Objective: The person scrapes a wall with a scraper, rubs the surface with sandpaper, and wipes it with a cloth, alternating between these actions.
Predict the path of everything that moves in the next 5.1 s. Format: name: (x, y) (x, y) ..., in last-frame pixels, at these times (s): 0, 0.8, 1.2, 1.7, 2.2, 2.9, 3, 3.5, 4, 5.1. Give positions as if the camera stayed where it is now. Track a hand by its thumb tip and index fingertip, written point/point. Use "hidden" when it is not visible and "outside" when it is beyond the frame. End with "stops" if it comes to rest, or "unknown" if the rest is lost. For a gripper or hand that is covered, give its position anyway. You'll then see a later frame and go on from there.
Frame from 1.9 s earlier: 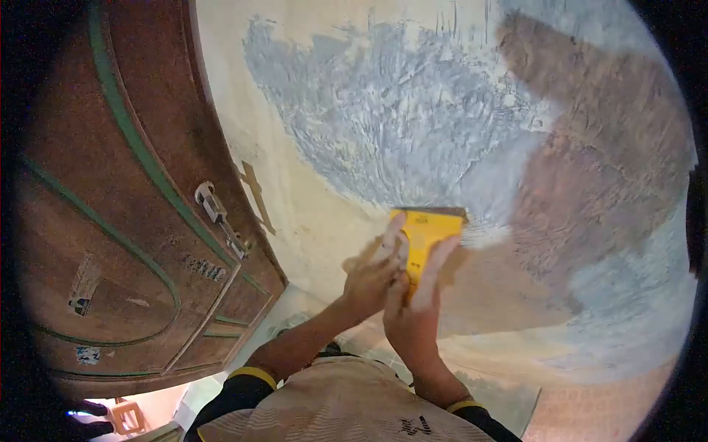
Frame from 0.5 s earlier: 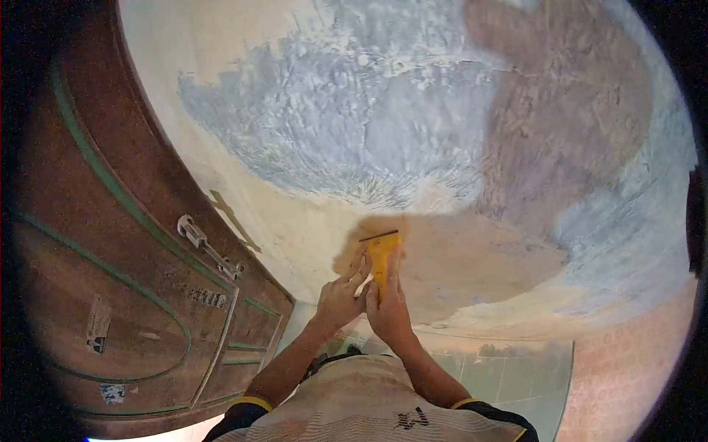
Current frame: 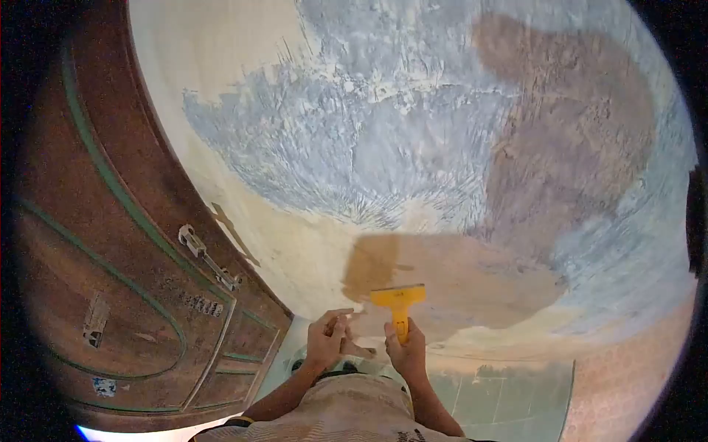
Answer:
yellow scraper: (399, 306) (370, 308) (361, 312) (345, 346) (352, 372) (370, 382) (362, 385) (398, 400) (395, 402) (371, 399)
folded brown sandpaper: (352, 345) (342, 340) (325, 337) (306, 343) (309, 368) (330, 397) (328, 400) (331, 338) outside (333, 75)
left hand: (345, 320)/(350, 313) (339, 330)/(344, 334) (320, 333)/(317, 328) (308, 326)/(308, 324) (313, 353)/(322, 353) (321, 389)/(328, 381) (321, 399)/(326, 395) (322, 345)/(324, 329) (316, 32)/outside (318, 128)/(318, 69)
right hand: (388, 328)/(391, 321) (346, 334)/(363, 337) (334, 330)/(349, 337) (312, 352)/(323, 362) (315, 379)/(326, 385) (338, 402)/(352, 403) (340, 399)/(354, 396) (371, 412)/(381, 411) (368, 415)/(377, 419) (350, 415)/(362, 420)

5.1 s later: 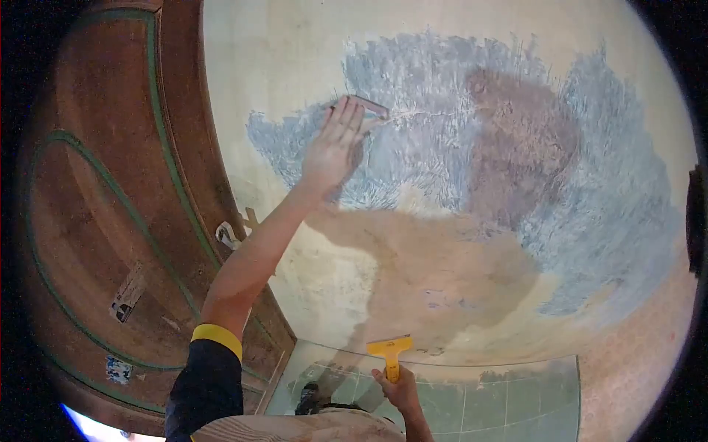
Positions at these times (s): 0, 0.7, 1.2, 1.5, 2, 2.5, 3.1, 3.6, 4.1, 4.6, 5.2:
yellow scraper: (391, 355) (393, 349) (418, 365) (394, 360) (423, 236) (379, 119) (384, 128) (357, 167) (345, 207) (345, 202) (343, 136)
folded brown sandpaper: (365, 109) (358, 258) (372, 368) (360, 364) (314, 287) (280, 202) (306, 195) (295, 188) (308, 186) (302, 192) (325, 194)
left hand: (355, 137)/(359, 106) (351, 256)/(359, 257) (360, 365)/(368, 365) (353, 363)/(352, 364) (332, 297)/(320, 288) (302, 189)/(309, 188) (322, 188)/(325, 183) (312, 180)/(316, 177) (333, 185)/(330, 193) (322, 188)/(321, 185) (322, 187)/(322, 148)
right hand: (374, 372)/(385, 379) (379, 364)/(381, 372) (383, 366)/(399, 379) (370, 367)/(383, 377) (417, 254)/(437, 233) (386, 153)/(390, 113) (391, 158)/(396, 122) (377, 194)/(368, 161) (371, 228)/(356, 202) (369, 225)/(356, 198) (351, 163)/(345, 134)

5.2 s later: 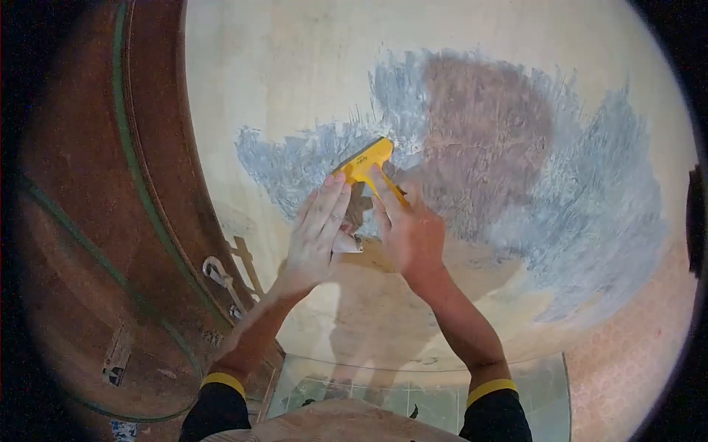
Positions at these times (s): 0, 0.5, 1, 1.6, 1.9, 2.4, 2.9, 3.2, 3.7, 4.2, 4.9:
yellow scraper: (370, 170) (369, 172) (370, 167) (357, 147) (359, 154) (354, 140) (351, 132) (347, 132) (350, 137) (346, 141) (338, 128)
folded brown sandpaper: (347, 241) (363, 233) (355, 232) (352, 214) (351, 220) (343, 204) (331, 194) (324, 193) (324, 198) (317, 203) (301, 198)
left hand: (340, 229)/(345, 186) (349, 221)/(352, 180) (348, 219)/(349, 175) (339, 196)/(337, 154) (342, 201)/(340, 160) (339, 189)/(335, 144) (335, 181)/(329, 134) (328, 180)/(328, 134) (327, 189)/(335, 143) (324, 193)/(330, 144) (306, 181)/(316, 142)
right hand: (378, 203)/(375, 169) (371, 209)/(378, 170) (373, 206)/(373, 169) (360, 183)/(365, 144) (361, 189)/(364, 152) (356, 178)/(362, 137) (354, 185)/(356, 133) (350, 179)/(353, 130) (348, 182)/(356, 135) (343, 184)/(356, 137) (340, 169)/(347, 123)

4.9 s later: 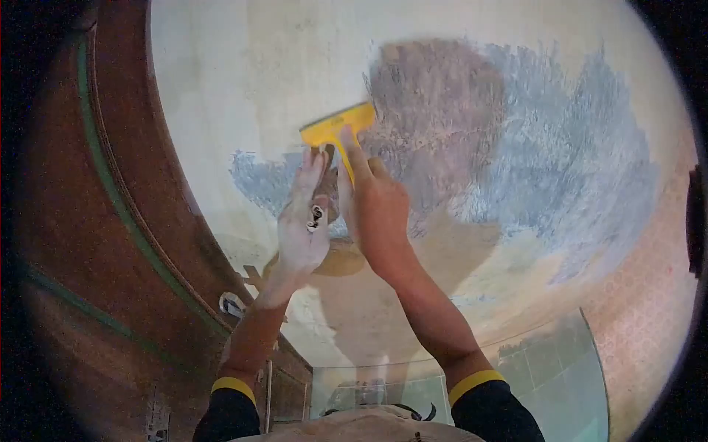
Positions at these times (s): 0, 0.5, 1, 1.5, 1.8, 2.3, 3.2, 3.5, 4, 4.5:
yellow scraper: (342, 136) (353, 149) (346, 135) (354, 136) (353, 138) (359, 149) (359, 128) (350, 123) (347, 140) (343, 138)
folded brown sandpaper: (317, 215) (341, 208) (336, 192) (350, 184) (350, 186) (364, 197) (368, 166) (351, 162) (350, 191) (340, 191)
left hand: (319, 197)/(322, 155) (328, 198)/(336, 144) (335, 184)/(343, 126) (346, 189)/(350, 133) (352, 184)/(352, 134) (367, 187)/(368, 140) (366, 170)/(367, 125) (356, 163)/(358, 120) (359, 181)/(362, 133) (350, 178)/(346, 126)
right hand: (351, 178)/(352, 129) (360, 192)/(356, 142) (353, 184)/(352, 147) (354, 185)/(358, 148) (355, 188)/(358, 151) (366, 189)/(367, 157) (363, 170)/(365, 146) (356, 162)/(360, 146) (355, 175)/(357, 151) (352, 177)/(354, 153)

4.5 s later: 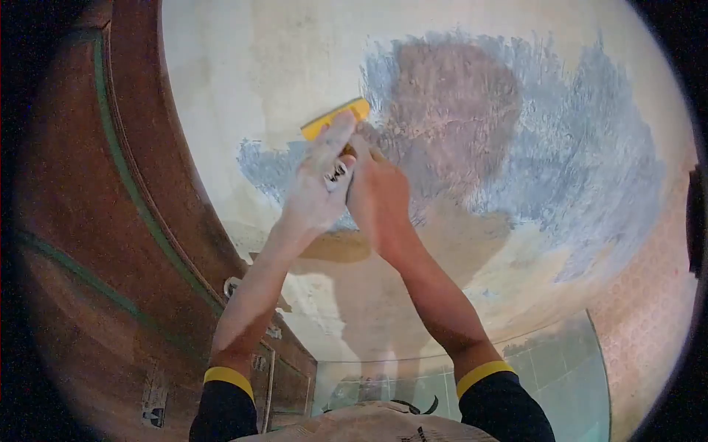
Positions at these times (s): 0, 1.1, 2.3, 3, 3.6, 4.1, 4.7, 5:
yellow scraper: (341, 126) (335, 96) (404, 363) (479, 382) (514, 363) (548, 350) (548, 361) (552, 355)
folded brown sandpaper: (337, 175) (340, 128) (374, 384) (458, 405) (487, 391) (520, 387) (520, 402) (519, 405)
left hand: (347, 162)/(343, 114) (347, 129)/(350, 90) (385, 380)/(392, 383) (443, 395)/(448, 394) (479, 393)/(480, 389) (506, 394)/(506, 391) (514, 399)/(512, 390) (517, 403)/(514, 396)
right hand: (350, 163)/(352, 141) (353, 134)/(355, 124) (403, 369)/(406, 368) (470, 405)/(473, 400) (496, 393)/(507, 388) (527, 387)/(538, 380) (525, 401)/(538, 389) (524, 394)/(538, 384)

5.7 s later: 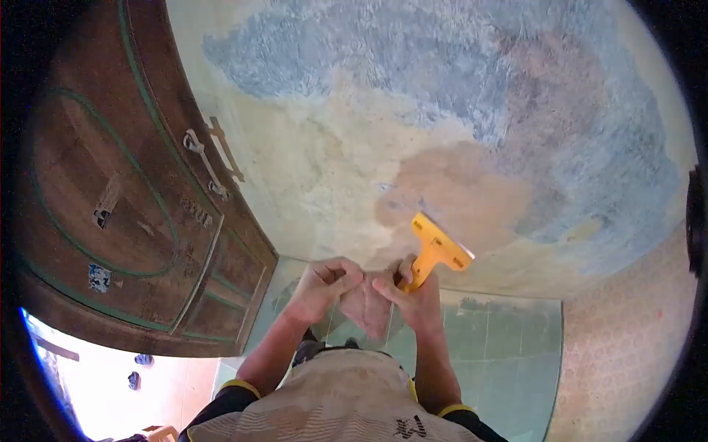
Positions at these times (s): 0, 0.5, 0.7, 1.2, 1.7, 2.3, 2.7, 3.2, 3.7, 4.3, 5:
yellow scraper: (435, 252) (407, 273) (400, 274) (385, 264) (345, 217) (296, 23) (303, 7) (299, 6) (297, 3) (298, 6) (291, 8)
folded brown sandpaper: (368, 302) (361, 323) (359, 323) (340, 316) (282, 240) (236, 101) (281, 47) (295, 43) hidden hidden hidden
left hand: (357, 277)/(360, 278) (358, 295)/(362, 296) (354, 299)/(357, 298) (339, 296)/(344, 297) (269, 217)/(276, 222) (253, 99)/(248, 81) (287, 41)/(282, 12) (299, 41)/(295, 3) (295, 23)/outside (299, 16)/outside (290, 13)/(299, 1)
right hand: (376, 284)/(407, 282) (365, 299)/(390, 299) (362, 300)/(384, 299) (357, 284)/(370, 293) (347, 229)/(352, 222) (310, 41)/(307, 16) (314, 26)/(308, 3) (303, 24)/(305, 0) (294, 23)/outside (297, 23)/(308, 8) (286, 26)/(297, 11)

